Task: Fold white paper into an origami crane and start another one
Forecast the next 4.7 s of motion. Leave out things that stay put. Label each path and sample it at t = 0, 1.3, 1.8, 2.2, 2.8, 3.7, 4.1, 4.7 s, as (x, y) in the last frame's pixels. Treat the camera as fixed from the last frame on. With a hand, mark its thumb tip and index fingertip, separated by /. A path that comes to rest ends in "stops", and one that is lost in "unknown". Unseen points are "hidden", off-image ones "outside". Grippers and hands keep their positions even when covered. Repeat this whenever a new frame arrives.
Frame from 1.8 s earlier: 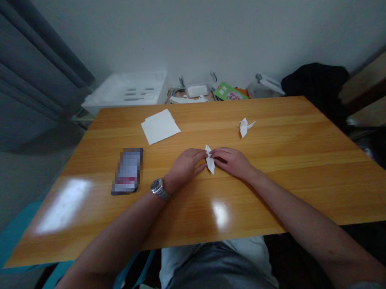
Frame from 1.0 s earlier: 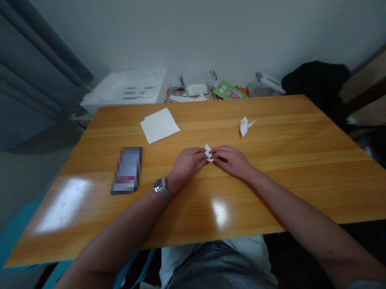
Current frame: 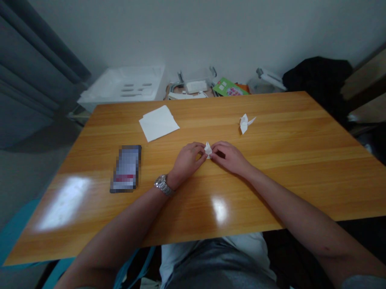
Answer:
left hand: (206, 155)/(207, 155) (205, 154)/(204, 151) (204, 158)/(206, 151) (206, 161)/(207, 154) stops
right hand: (210, 155)/(211, 157) (211, 157)/(206, 154) (211, 160)/(206, 150) (211, 159)/(206, 147) (210, 160)/(205, 147) (212, 155)/(209, 140) (208, 160)/(202, 143) (209, 160)/(203, 145)

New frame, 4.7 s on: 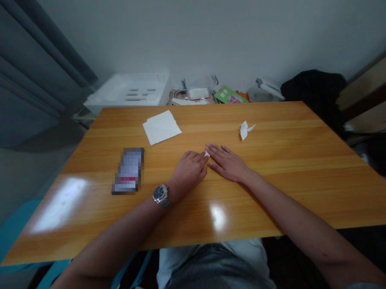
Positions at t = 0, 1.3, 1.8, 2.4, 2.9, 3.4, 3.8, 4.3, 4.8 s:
partly folded white origami paper: (207, 154) (205, 156) (206, 158) (207, 159) stops
left hand: (207, 167)/(210, 159) (202, 160)/(202, 154) (203, 161)/(203, 157) (204, 163)/(205, 159) (205, 162)/(204, 162) (205, 161)/(207, 158) (206, 161)/(206, 159) (206, 162)/(205, 161) (206, 162)/(205, 164)
right hand: (209, 165)/(204, 149) (212, 166)/(205, 159) (213, 163)/(207, 159) (212, 162)/(210, 163) (212, 162)/(210, 162) (213, 161)/(208, 157) (212, 161)/(210, 160) stops

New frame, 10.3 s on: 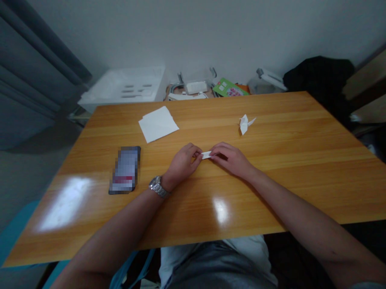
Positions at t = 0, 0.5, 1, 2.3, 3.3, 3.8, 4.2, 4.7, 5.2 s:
left hand: (202, 155)/(201, 155) (205, 158)/(205, 158) (205, 157)/(204, 157) (213, 171)/(215, 158) (217, 176)/(219, 159) (214, 171)/(217, 157) (208, 163)/(211, 158) (203, 156)/(200, 150) (202, 157)/(200, 150)
right hand: (212, 157)/(211, 158) (212, 156)/(210, 158) (210, 158)/(211, 157) (220, 157)/(212, 155) (218, 158)/(211, 148) (217, 154)/(212, 145) (213, 156)/(208, 145) (207, 156)/(201, 146) (205, 158)/(203, 147)

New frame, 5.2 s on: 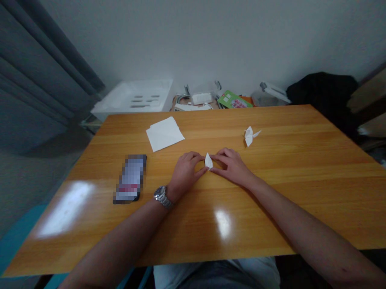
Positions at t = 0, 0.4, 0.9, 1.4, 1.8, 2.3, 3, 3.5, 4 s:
left hand: (207, 167)/(205, 160) (208, 167)/(206, 156) (207, 167)/(206, 158) (208, 167)/(208, 158) (208, 166)/(207, 160) (209, 166)/(208, 163) (209, 167)/(208, 165) (210, 168)/(209, 166) (211, 171)/(213, 168)
right hand: (210, 169)/(208, 157) (210, 168)/(208, 158) (211, 167)/(209, 159) (212, 167)/(211, 161) (212, 167)/(212, 163) (213, 166)/(213, 164) (215, 166)/(214, 168) (215, 170)/(212, 170) (216, 171)/(212, 171)

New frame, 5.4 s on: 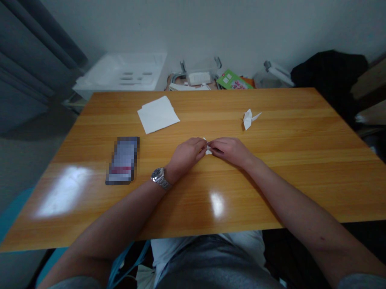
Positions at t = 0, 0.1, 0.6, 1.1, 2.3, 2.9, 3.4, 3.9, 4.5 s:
left hand: (206, 149)/(207, 148) (206, 150)/(208, 147) (208, 154)/(210, 148) (205, 157)/(206, 152) (208, 160)/(210, 155) (209, 160)/(211, 154) (206, 155)/(206, 150) (205, 153)/(204, 152) (205, 152)/(205, 152)
right hand: (211, 150)/(208, 151) (212, 152)/(208, 152) (213, 153)/(207, 153) (214, 153)/(207, 153) (215, 158)/(207, 150) (216, 159)/(208, 150) (214, 162)/(206, 151) (217, 154)/(210, 151) (217, 152)/(212, 152)

